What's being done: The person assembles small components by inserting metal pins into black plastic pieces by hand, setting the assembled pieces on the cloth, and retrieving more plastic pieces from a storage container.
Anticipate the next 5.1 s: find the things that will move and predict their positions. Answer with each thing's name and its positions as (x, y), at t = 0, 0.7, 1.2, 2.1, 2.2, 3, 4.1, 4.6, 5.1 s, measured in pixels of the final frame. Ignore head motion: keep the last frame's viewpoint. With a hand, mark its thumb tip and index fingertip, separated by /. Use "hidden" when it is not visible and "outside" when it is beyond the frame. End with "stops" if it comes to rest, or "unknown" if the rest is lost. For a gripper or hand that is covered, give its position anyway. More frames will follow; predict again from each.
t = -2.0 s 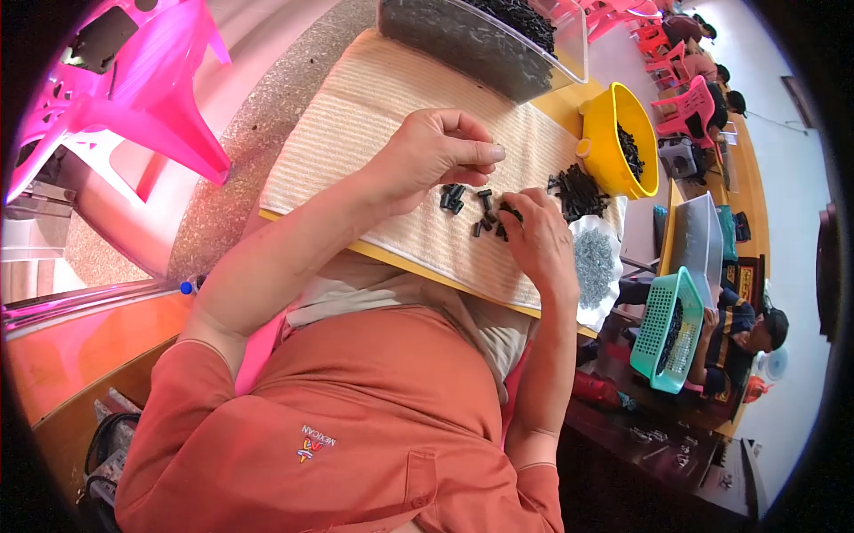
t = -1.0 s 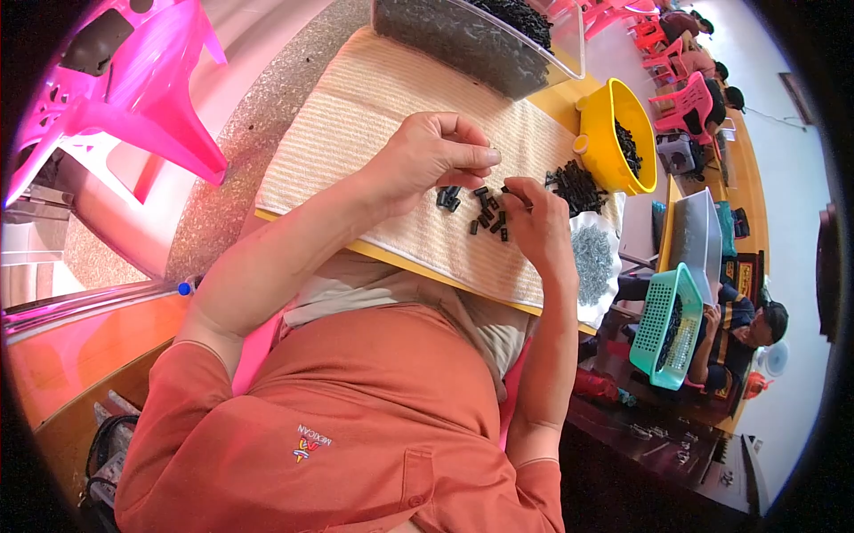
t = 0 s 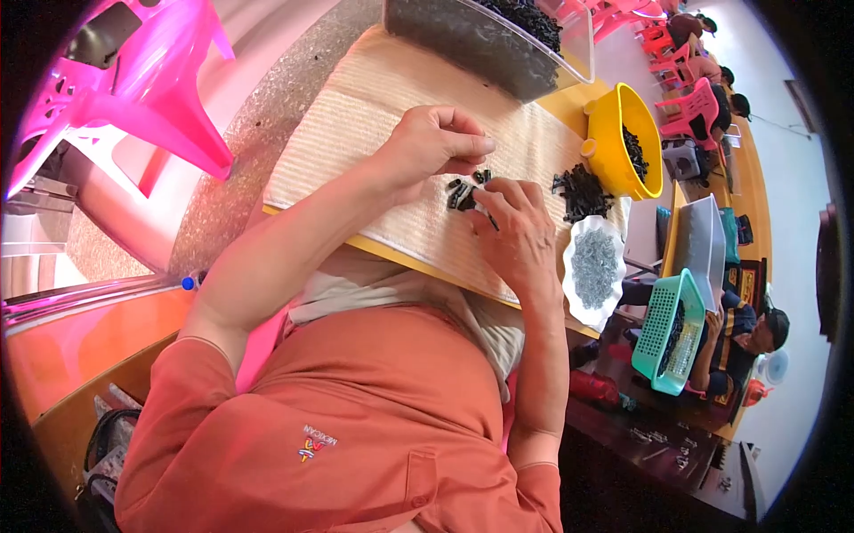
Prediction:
small black plastic piece: hidden hidden hidden hidden hidden hidden (566, 143) (531, 190) (524, 202)
small metal pin: (492, 140) (489, 143) (490, 143) (509, 170) (512, 170) (512, 171) (511, 175) (513, 185) (516, 200)
left hand: (490, 143)/(479, 138) (488, 147)/(477, 142) (487, 147)/(476, 143) (510, 177)/(500, 172) (510, 177)/(500, 173) (511, 179)/(502, 174) (509, 182)/(501, 177) (511, 190)/(504, 185) (514, 205)/(509, 199)
right hand: (479, 217)/(476, 195) (467, 215)/(469, 186) (494, 196)/(501, 176) (521, 51)/(517, 47) (522, 50)/(518, 45) (532, 41)/(535, 42) (573, 143)/(569, 131) (534, 196)/(534, 187) (527, 209)/(528, 198)

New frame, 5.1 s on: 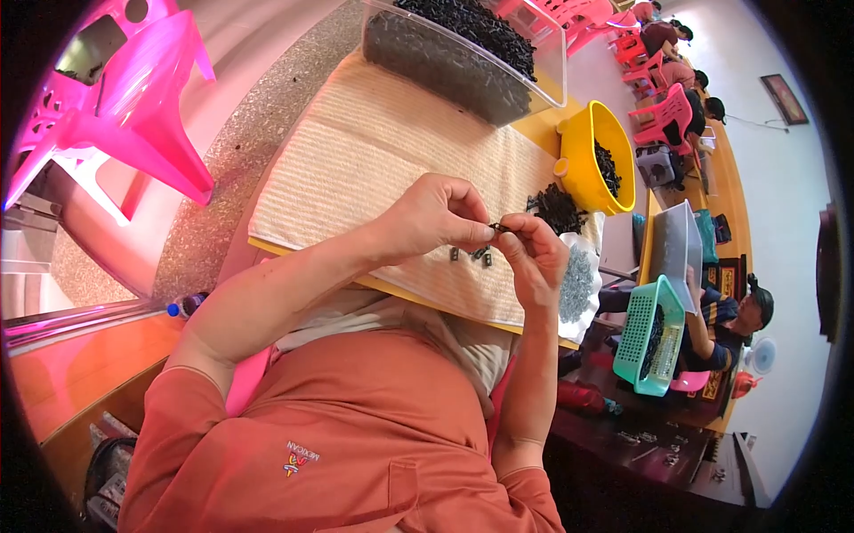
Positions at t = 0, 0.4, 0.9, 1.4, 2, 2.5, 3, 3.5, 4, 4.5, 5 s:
small black plastic piece: (499, 228) (498, 237) (489, 253) (486, 244) (483, 234) (482, 234) (485, 234) (487, 235) (605, 213) hidden hidden
left hand: (489, 232)/(484, 225) (489, 241)/(485, 231) (480, 266)/(484, 244) (480, 261)/(479, 240) (480, 246)/(477, 228) (480, 246)/(476, 230) (481, 247)/(476, 234) (484, 249)/(478, 238) (482, 219)/(475, 217) (477, 212)/(471, 211) (474, 203)/(468, 202)
right hand: (502, 233)/(503, 223) (500, 243)/(500, 236) (495, 264)/(489, 254) (489, 255)/(483, 241) (471, 251)/(492, 229) (469, 251)/(487, 232) (470, 252)/(488, 236) (473, 253)/(490, 236) (589, 215)/(607, 207) (643, 178)/(657, 173) (511, 242)/(522, 221)

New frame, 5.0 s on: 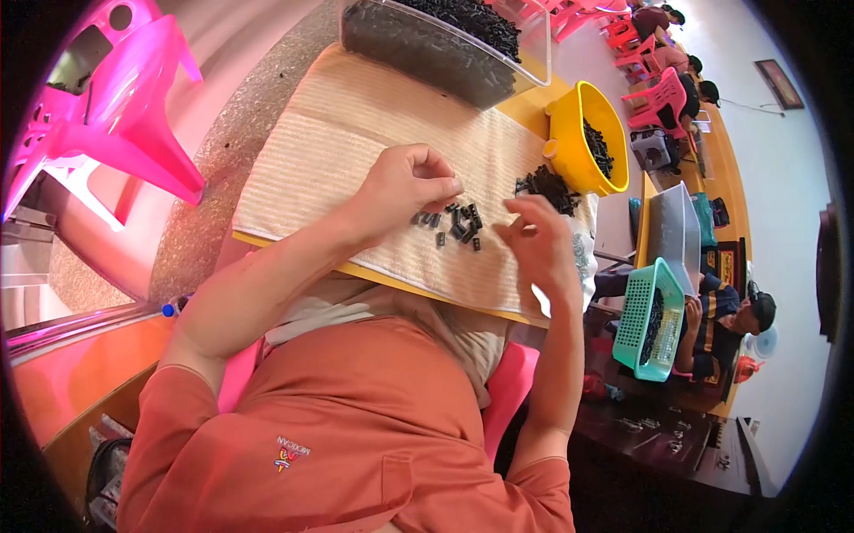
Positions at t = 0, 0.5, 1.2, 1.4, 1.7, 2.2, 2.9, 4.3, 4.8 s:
handful of black plastic pieces: hidden hidden hidden hidden hidden hidden (444, 25) (458, 103) (447, 153)
right hand: (499, 226)/(509, 204) (479, 240)/(480, 216) (479, 226)/(477, 209) (479, 223)/(480, 206) (499, 185)/(505, 170) (481, 50)/(485, 28) (429, 33)/(437, 14) (457, 76)/(456, 77) (436, 137)/(439, 133)

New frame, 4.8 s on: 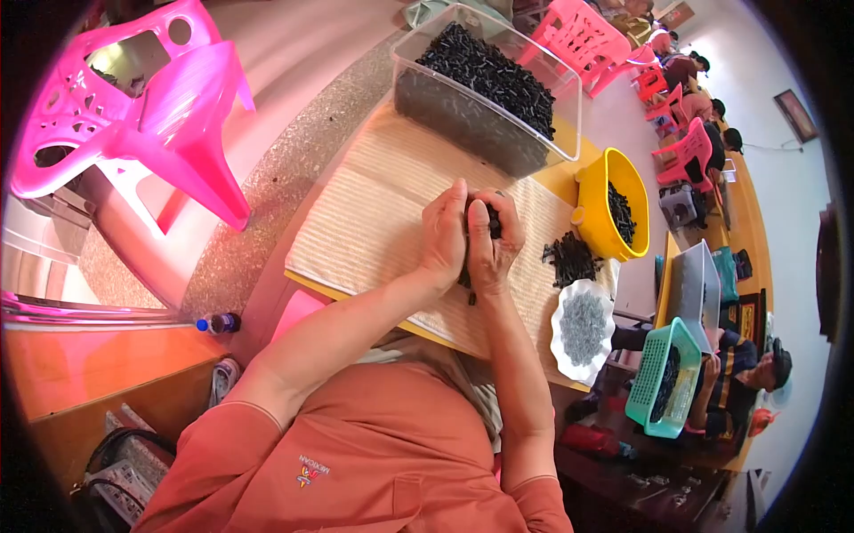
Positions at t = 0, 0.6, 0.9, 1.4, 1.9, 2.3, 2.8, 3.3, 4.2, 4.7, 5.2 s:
handful of black plastic pieces: (483, 220) (481, 239) (480, 248) (471, 254) (469, 256) (487, 268) (488, 273) (489, 281) stops
left hand: (455, 182)/(478, 202) (461, 182)/(480, 202) (462, 178)/(479, 201) (462, 173)/(473, 193) (471, 184)/(472, 193) (488, 238)/(490, 221) (482, 240)/(489, 217) (488, 242)/(490, 228) (491, 232)/(489, 221) (491, 237)/(492, 219) (492, 240)/(494, 225)
right hand: (474, 205)/(477, 201) (474, 219)/(483, 209) (464, 238)/(470, 225) (461, 267)/(463, 244) (473, 264)/(483, 237) (468, 274)/(486, 242) (482, 288)/(495, 265) (513, 278)/(514, 263) (507, 264)/(511, 252) stops

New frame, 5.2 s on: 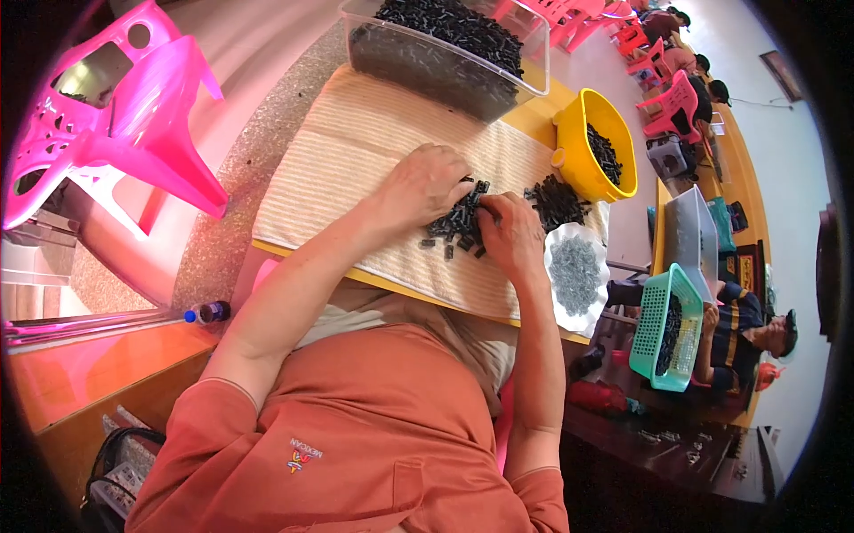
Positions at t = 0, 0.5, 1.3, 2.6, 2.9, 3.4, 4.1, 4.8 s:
small metal pin: hidden hidden hidden (500, 206) (495, 204) (499, 210) (497, 227) (496, 229)
left hand: (467, 188)/(468, 172) (468, 192)/(469, 174) (471, 188)/(467, 174) (492, 207)/(491, 205) (490, 199)/(490, 200) (491, 210)/(490, 207) (495, 228)/(490, 218) (492, 234)/(486, 224)
right hand: (485, 211)/(484, 202) (489, 226)/(491, 214) (495, 240)/(499, 228) (491, 219)/(500, 215) (491, 218)/(500, 209) (498, 221)/(504, 208) (484, 239)/(496, 221) (483, 244)/(497, 229)

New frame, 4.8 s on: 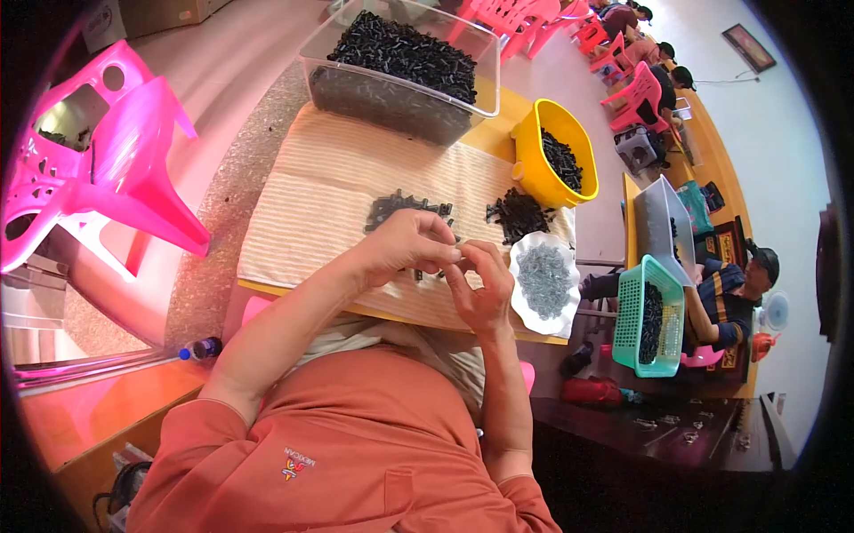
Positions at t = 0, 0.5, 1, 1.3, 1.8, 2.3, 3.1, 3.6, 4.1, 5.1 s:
left hand: (456, 254)/(451, 245) (454, 252)/(453, 244) (455, 252)/(452, 247) (454, 252)/(449, 248) (457, 258)/(455, 250) (459, 259)/(455, 252) (461, 260)/(455, 254) (458, 264)/(455, 256) (459, 266)/(455, 257) (458, 269)/(453, 263)
right hand: (450, 263)/(461, 248) (457, 265)/(462, 246) (461, 262)/(470, 254) (469, 261)/(466, 251) (513, 289)/(520, 276) (515, 315)/(534, 296) stops

